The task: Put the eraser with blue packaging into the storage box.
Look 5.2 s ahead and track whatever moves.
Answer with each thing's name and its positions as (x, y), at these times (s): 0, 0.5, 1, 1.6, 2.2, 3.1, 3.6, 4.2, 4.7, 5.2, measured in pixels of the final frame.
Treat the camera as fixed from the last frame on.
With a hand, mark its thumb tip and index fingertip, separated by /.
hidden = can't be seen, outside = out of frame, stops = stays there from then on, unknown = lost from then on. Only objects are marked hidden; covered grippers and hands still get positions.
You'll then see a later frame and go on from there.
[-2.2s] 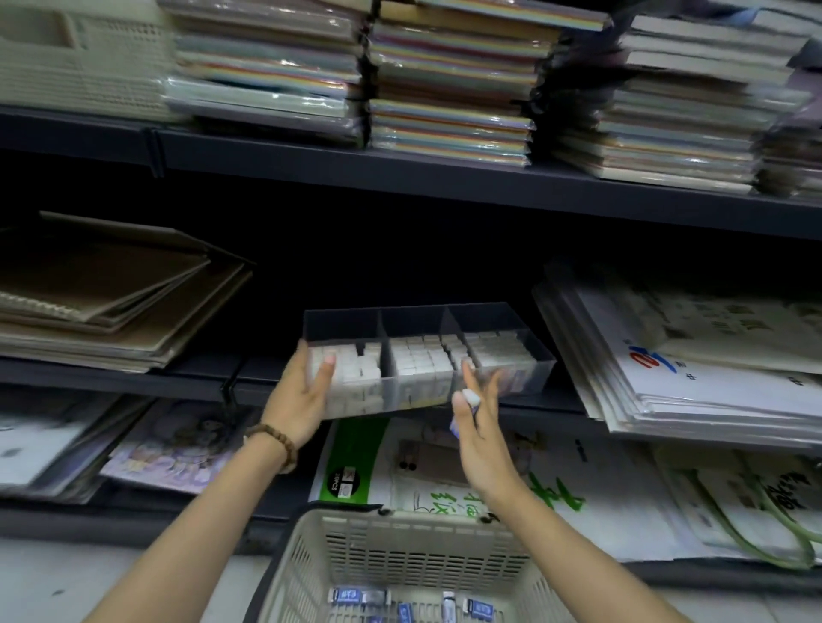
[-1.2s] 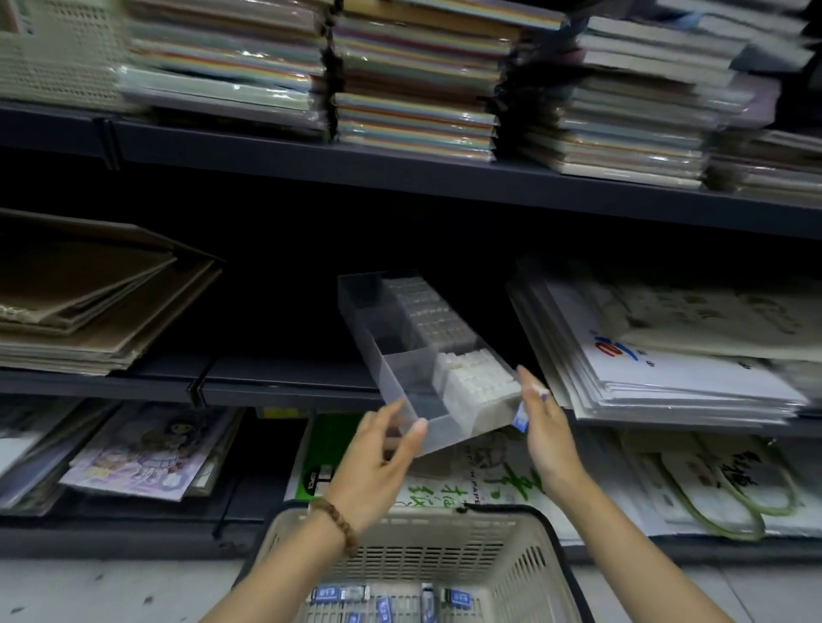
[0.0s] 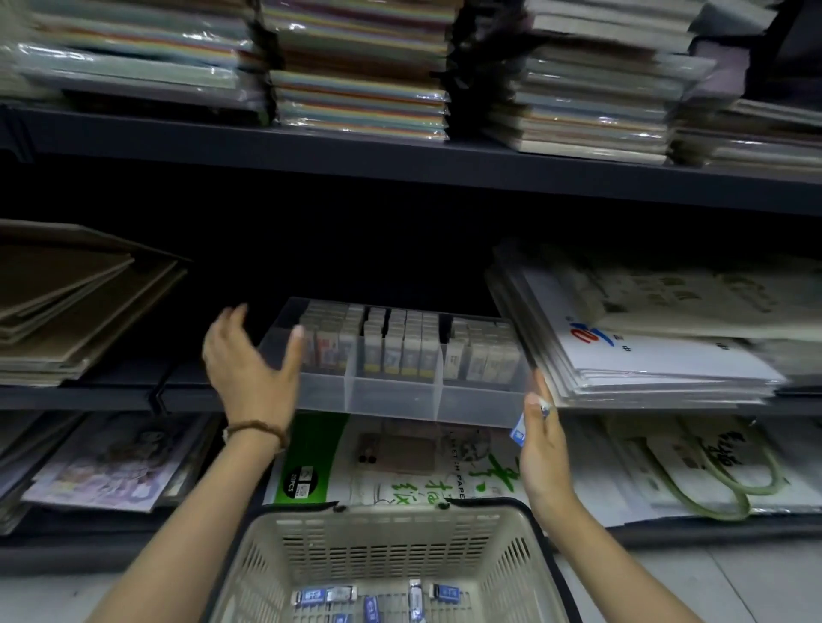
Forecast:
blue-sleeved eraser: (528, 421) (506, 359) (306, 348) (289, 356) (284, 362) stops
blue-sleeved eraser: hidden hidden hidden hidden hidden outside (378, 603) (369, 613) (371, 617) (364, 617)
blue-sleeved eraser: hidden hidden hidden hidden hidden outside (420, 593) (379, 611) (381, 612) (368, 613)
blue-sleeved eraser: hidden hidden hidden hidden outside outside outside outside (399, 603) (375, 612)
left hand: (297, 327)/(256, 313) (270, 364)/(273, 357) (269, 373)/(280, 363) (270, 372)/(278, 364) (275, 449)/(275, 416) outside (379, 600)/(375, 593) (383, 615)/(379, 603) (380, 585)/(392, 590) (378, 602)/(379, 593)
right hand: (528, 394)/(534, 364) (505, 332)/(483, 352) (292, 353)/(304, 355) (292, 351)/(301, 350) (326, 379)/(321, 372) outside (424, 576)/(424, 567) outside/(430, 612) (394, 607)/(401, 598) outside

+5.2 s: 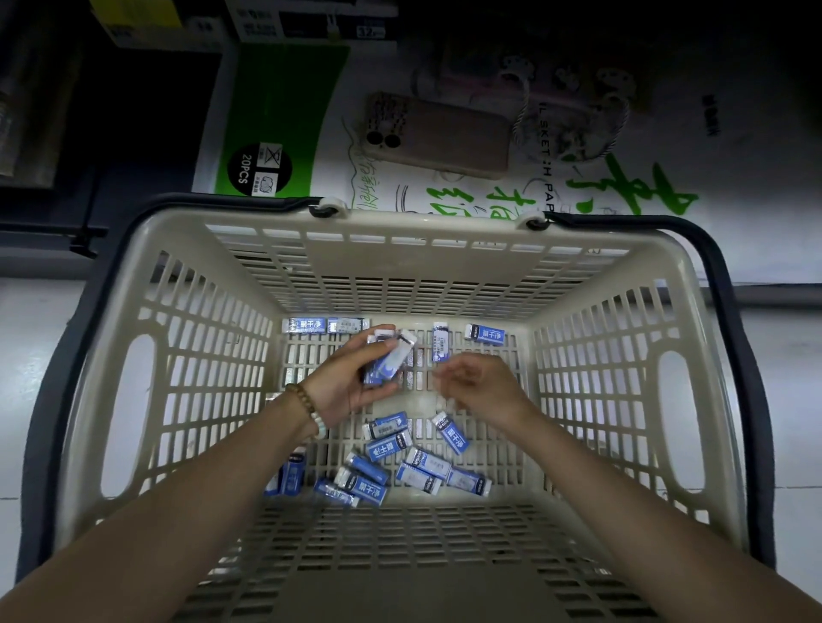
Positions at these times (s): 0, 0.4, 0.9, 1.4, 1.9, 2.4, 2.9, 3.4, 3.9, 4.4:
blue-sleeved eraser: (378, 360) (376, 361) (387, 365) (360, 358) (363, 340) (274, 225) hidden hidden hidden hidden
blue-sleeved eraser: (384, 356) (383, 357) (399, 366) (369, 355) (373, 341) (341, 218) hidden hidden hidden hidden
blue-sleeved eraser: (450, 432) (448, 402) (422, 360) (378, 350) (383, 333) hidden hidden hidden hidden hidden
left hand: (398, 348)/(399, 334) (400, 365)/(405, 342) (412, 344)/(421, 332) (386, 348)/(377, 336) (394, 334)/(379, 312) unknown
right hand: (431, 386)/(430, 375) (435, 404)/(447, 399) (427, 351)/(431, 350) (433, 340)/(448, 336) (434, 332)/(450, 328) unknown

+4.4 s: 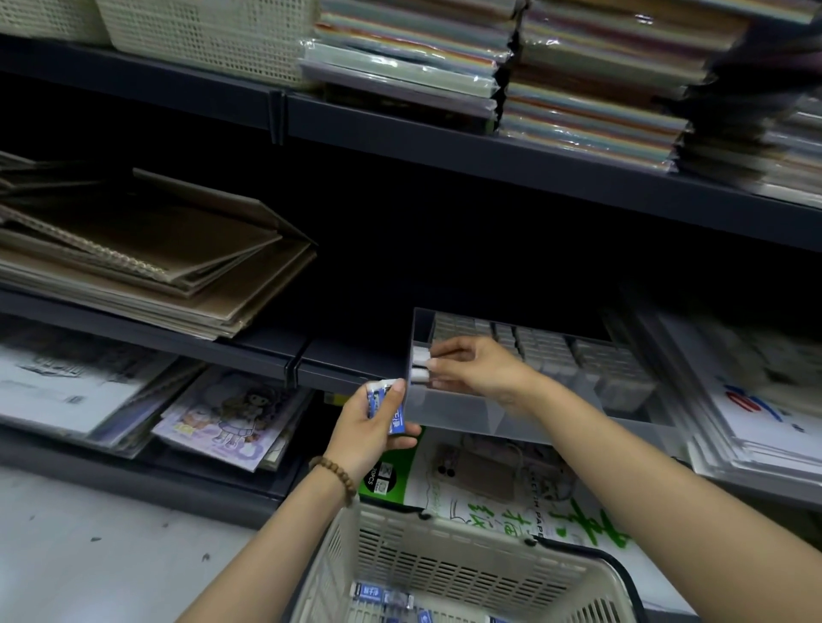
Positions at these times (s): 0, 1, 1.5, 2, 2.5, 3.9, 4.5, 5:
blue-sleeved eraser: (385, 406) (423, 408) (467, 364) (429, 367) (423, 373) hidden hidden hidden
left hand: (404, 381)/(406, 390) (431, 353)/(449, 394) (435, 409)/(429, 365) (434, 406)/(412, 351) (423, 397)/(413, 365) (424, 619)/(426, 609) outside outside
right hand: (424, 368)/(427, 358) (419, 390)/(412, 382) (474, 356)/(471, 341) (438, 364)/(436, 349) (416, 376)/(427, 367) (505, 615)/(496, 613) outside outside

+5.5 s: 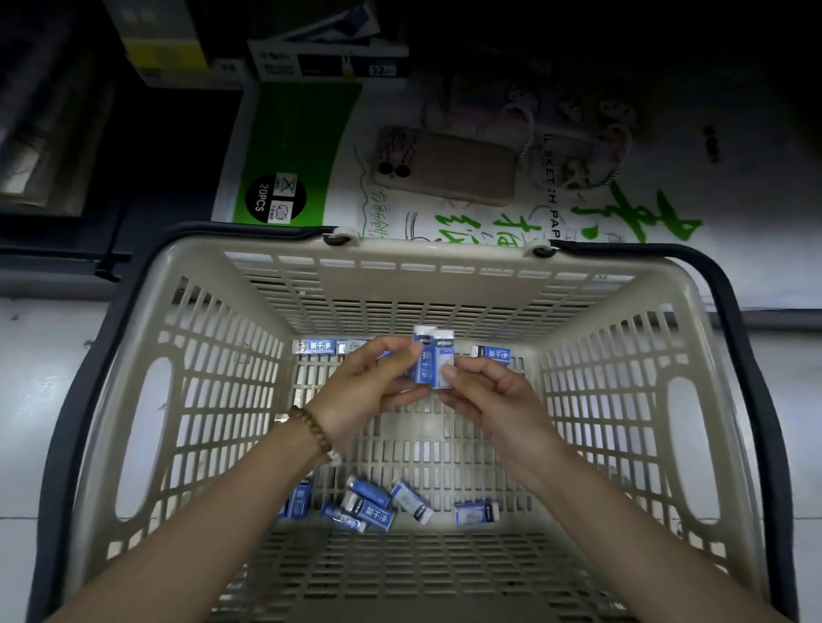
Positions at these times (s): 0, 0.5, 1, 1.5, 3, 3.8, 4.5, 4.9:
blue-sleeved eraser: (424, 356) (301, 350) (312, 339) (354, 344) hidden hidden hidden hidden
blue-sleeved eraser: (423, 364) (306, 353) (315, 343) (363, 345) hidden hidden hidden hidden
blue-sleeved eraser: (443, 360) (314, 352) (322, 341) (368, 348) hidden hidden hidden hidden
blue-sleeved eraser: (399, 369) (398, 370) (410, 354) (378, 346) hidden hidden outside hidden
left hand: (421, 350)/(424, 348) (318, 331)/(320, 332) (329, 313)/(340, 327) (383, 369)/(389, 340) unknown
right hand: (444, 372)/(442, 363) (395, 380)/(408, 368) (417, 359)/(420, 349) (389, 336)/(384, 312) unknown

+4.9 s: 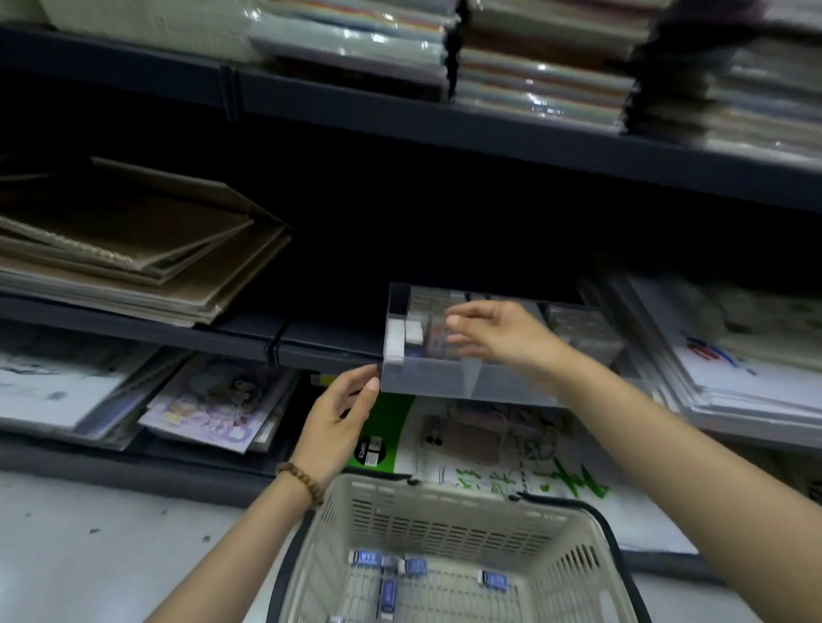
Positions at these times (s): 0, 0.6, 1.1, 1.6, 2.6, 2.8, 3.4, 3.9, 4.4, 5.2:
blue-sleeved eraser: (388, 597) (388, 597) (389, 596) (393, 586) (413, 576) (415, 565) (458, 496) (446, 400) (439, 311) (414, 334)
blue-sleeved eraser: (412, 565) (412, 565) (415, 576) (426, 563) (418, 573) (420, 561) (463, 501) (451, 402) (441, 312) (415, 336)
blue-sleeved eraser: (493, 581) (493, 581) (493, 581) (493, 581) (487, 585) (484, 575) (477, 503) (460, 406) (442, 313) (415, 340)
left hand: (376, 385)/(381, 367) (394, 570)/(393, 573) (398, 612)/(392, 583) (392, 579)/(396, 577) (418, 565)/(420, 558) (420, 557)/(423, 546) (466, 500)/(475, 478) (453, 409)/(451, 384) (384, 315)/(378, 297) (387, 347)/(389, 334)
right hand: (449, 322)/(443, 312) (449, 576)/(447, 571) (421, 588)/(421, 573) (432, 576)/(424, 571) (483, 592)/(481, 579) (478, 581)/(480, 565) (482, 489)/(477, 489) (478, 394)/(455, 386) (448, 299)/(443, 306) (407, 340)/(413, 325)

